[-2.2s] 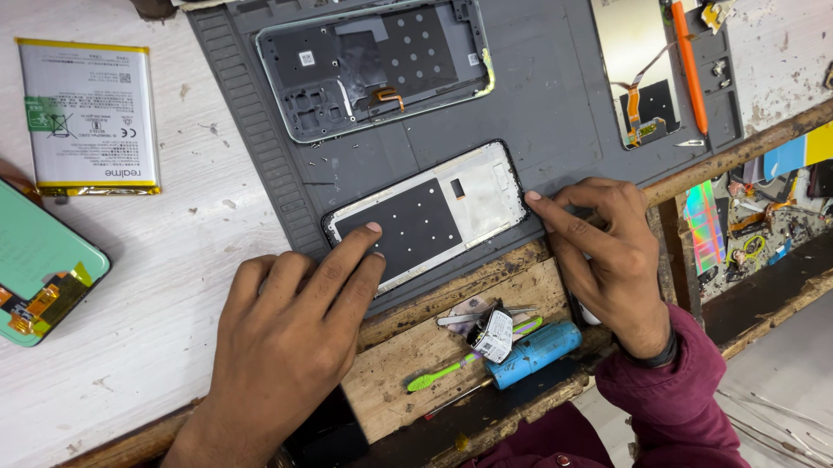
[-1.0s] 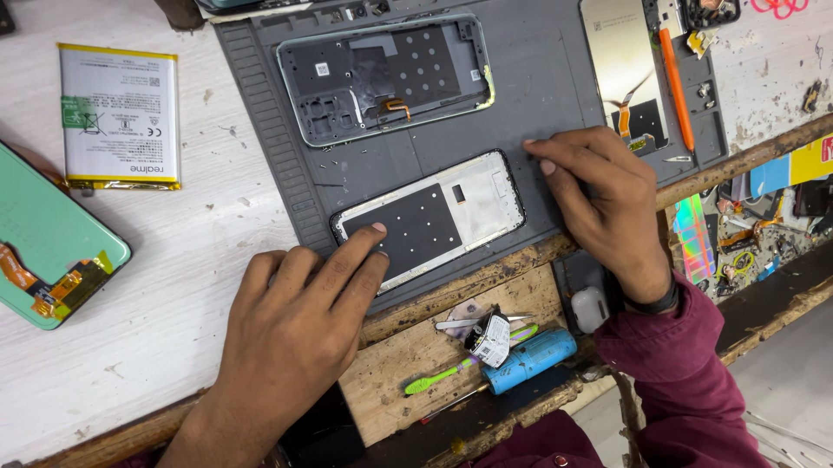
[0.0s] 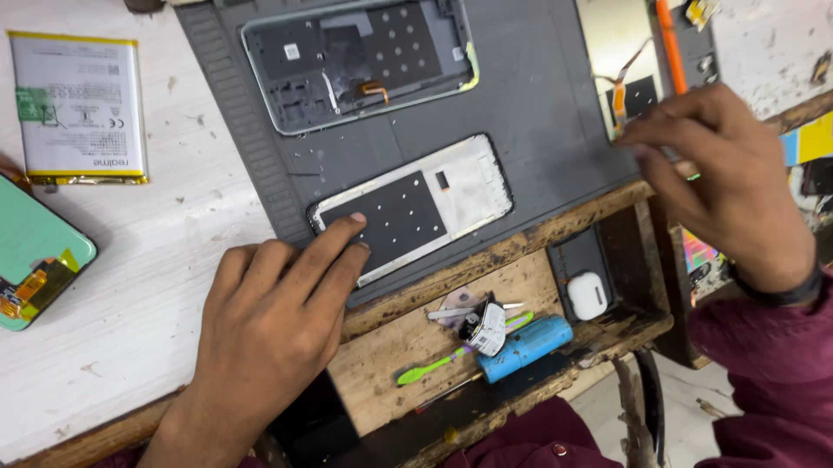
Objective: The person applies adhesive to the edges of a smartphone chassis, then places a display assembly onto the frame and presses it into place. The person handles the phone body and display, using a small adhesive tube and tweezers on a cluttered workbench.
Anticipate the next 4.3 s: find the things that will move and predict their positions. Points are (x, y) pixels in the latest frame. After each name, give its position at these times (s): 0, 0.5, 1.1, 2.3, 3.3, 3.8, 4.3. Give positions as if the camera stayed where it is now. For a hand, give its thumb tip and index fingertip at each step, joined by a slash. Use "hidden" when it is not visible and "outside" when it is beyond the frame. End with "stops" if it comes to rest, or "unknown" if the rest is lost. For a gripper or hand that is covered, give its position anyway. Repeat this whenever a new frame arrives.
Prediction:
small metal scalpel blade: hidden hidden hidden hidden hidden (543, 182) (521, 183)
left hand: (332, 287)/(350, 249) (341, 283)/(354, 252) (348, 275)/(356, 251) (354, 272)/(357, 252) (354, 274)/(357, 252) (345, 283)/(355, 252) (355, 277)/(363, 250)
right hand: (638, 155)/(627, 141) (529, 158)/(525, 131) (549, 150)/(509, 129) (551, 172)/(510, 146) (570, 208)/(545, 193) (566, 169)/(563, 171) (543, 183)/(540, 176)

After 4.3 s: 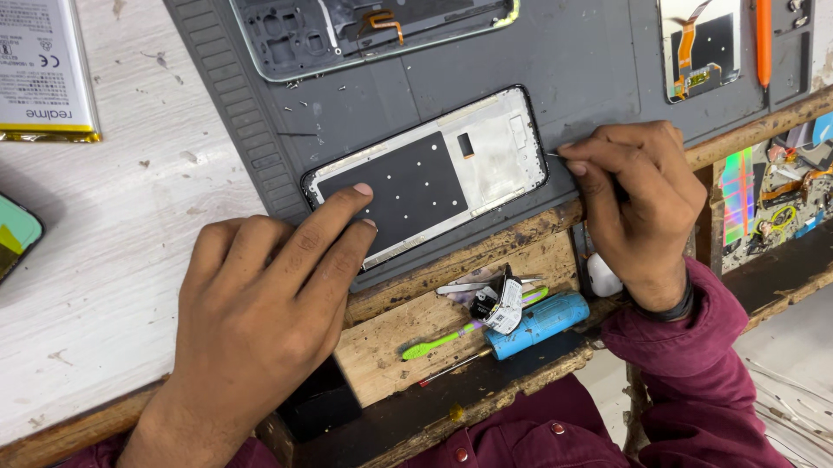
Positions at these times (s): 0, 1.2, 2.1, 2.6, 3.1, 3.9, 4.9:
small metal scalpel blade: (556, 155) (610, 179) hidden hidden (531, 149) (579, 159) (580, 148)
right hand: (580, 153)/(578, 145) (630, 177)/(638, 175) (561, 150)/(549, 130) (568, 160)/(555, 142) (574, 169)/(547, 140) (609, 169)/(612, 161) (606, 165)/(606, 146)

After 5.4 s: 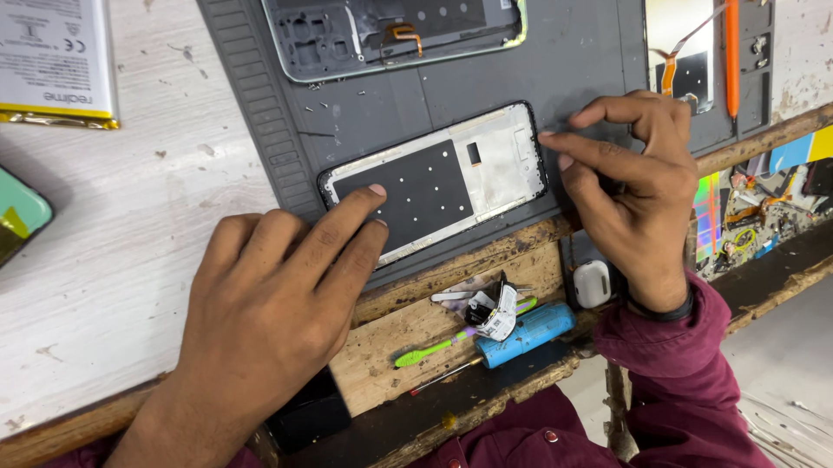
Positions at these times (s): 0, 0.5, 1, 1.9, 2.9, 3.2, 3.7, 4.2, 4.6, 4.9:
left hand: (346, 260)/(364, 227) (346, 252)/(364, 228) (347, 260)/(365, 227) (283, 255)/(329, 212) (323, 257)/(356, 212) (322, 255)/(358, 215) (322, 250)/(363, 225) (315, 250)/(351, 219) (304, 256)/(353, 220) (293, 254)/(354, 224)
right hand: (571, 162)/(551, 136) (576, 198)/(559, 165) (602, 233)/(600, 213) (507, 341)/(493, 308) (379, 357)/(364, 275) (413, 397)/(384, 325) (403, 383)/(386, 324) (371, 348)/(373, 265) (386, 405)/(364, 331) (450, 346)/(397, 300)

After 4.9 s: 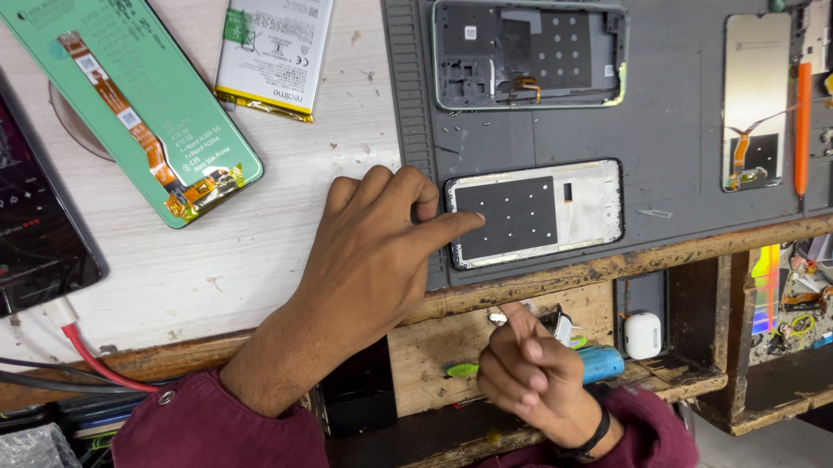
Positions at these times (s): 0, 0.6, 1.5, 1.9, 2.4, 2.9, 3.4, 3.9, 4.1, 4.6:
left hand: (416, 240)/(473, 223) (433, 244)/(469, 221) (406, 238)/(474, 225) (374, 209)/(431, 176) (415, 243)/(468, 217) (417, 238)/(469, 221) (384, 215)/(440, 201) (415, 253)/(480, 225) (415, 250)/(481, 222) (420, 242)/(481, 218)
right hand: (522, 348)/(474, 304) (430, 355)/(469, 262) (521, 347)/(503, 319) (462, 429)/(461, 346) (413, 362)/(457, 262) (404, 352)/(448, 257) (498, 399)/(478, 350) (522, 189)/(483, 166) (506, 194)/(467, 169) (526, 194)/(486, 175)

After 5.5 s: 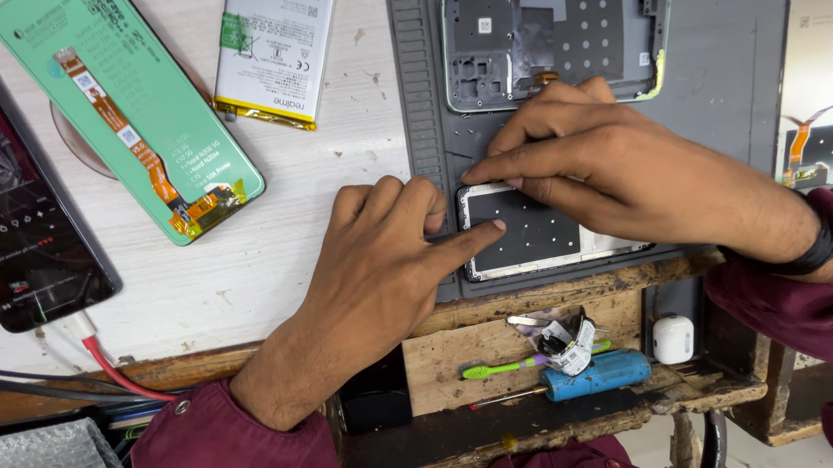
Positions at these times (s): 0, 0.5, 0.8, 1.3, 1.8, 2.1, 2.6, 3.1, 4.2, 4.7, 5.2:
crumpled white adhesive tube: (568, 346) (568, 346) (568, 346) (568, 346) (568, 346) (568, 346) (568, 346) (568, 346) (592, 360) (578, 361) (611, 350)
left hand: (429, 268)/(498, 229) (432, 265)/(497, 227) (434, 266)/(498, 225) (433, 266)/(496, 231) (430, 257)/(496, 231) (435, 255)/(498, 234) (431, 251)/(502, 232) (432, 265)/(505, 241) (455, 306)/(514, 313) (555, 392)/(568, 363) (549, 402)/(599, 387)
right hand: (527, 199)/(482, 181) (524, 199)/(478, 185) (525, 204)/(479, 184) (520, 214)/(481, 184) (563, 193)/(523, 166) (533, 212)/(493, 185) (673, 184)/(628, 171) (743, 241)/(730, 212) (598, 404)/(611, 384) (609, 374)/(629, 290) (576, 331)/(582, 296)

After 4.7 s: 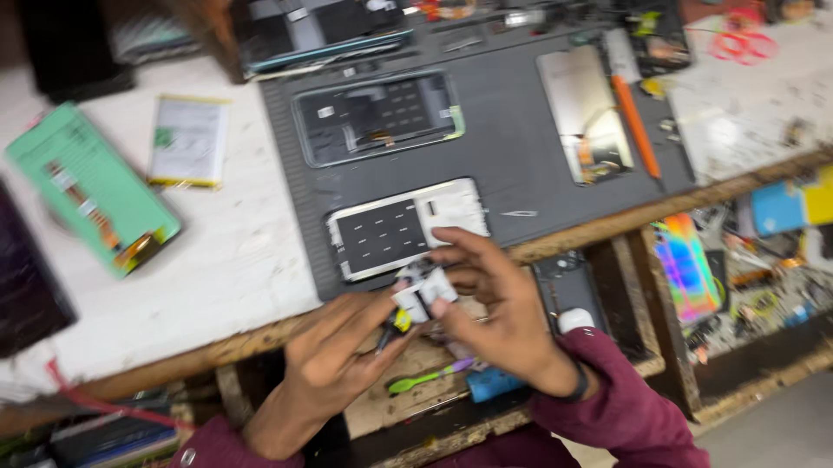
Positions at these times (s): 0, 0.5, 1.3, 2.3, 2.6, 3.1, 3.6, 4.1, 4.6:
crumpled white adhesive tube: (416, 299) (455, 293) (397, 177) (391, 184) stops
left hand: (412, 333)/(394, 291) (407, 340)/(407, 296) (251, 225)/(239, 200) unknown
right hand: (440, 304)/(442, 239) (438, 294)/(443, 269) (362, 182)/(380, 196) (353, 190)/(376, 203) (355, 193)/(371, 198) (356, 193)/(370, 198) (356, 187)/(380, 201) (361, 194)/(365, 194) (355, 189)/(374, 199)

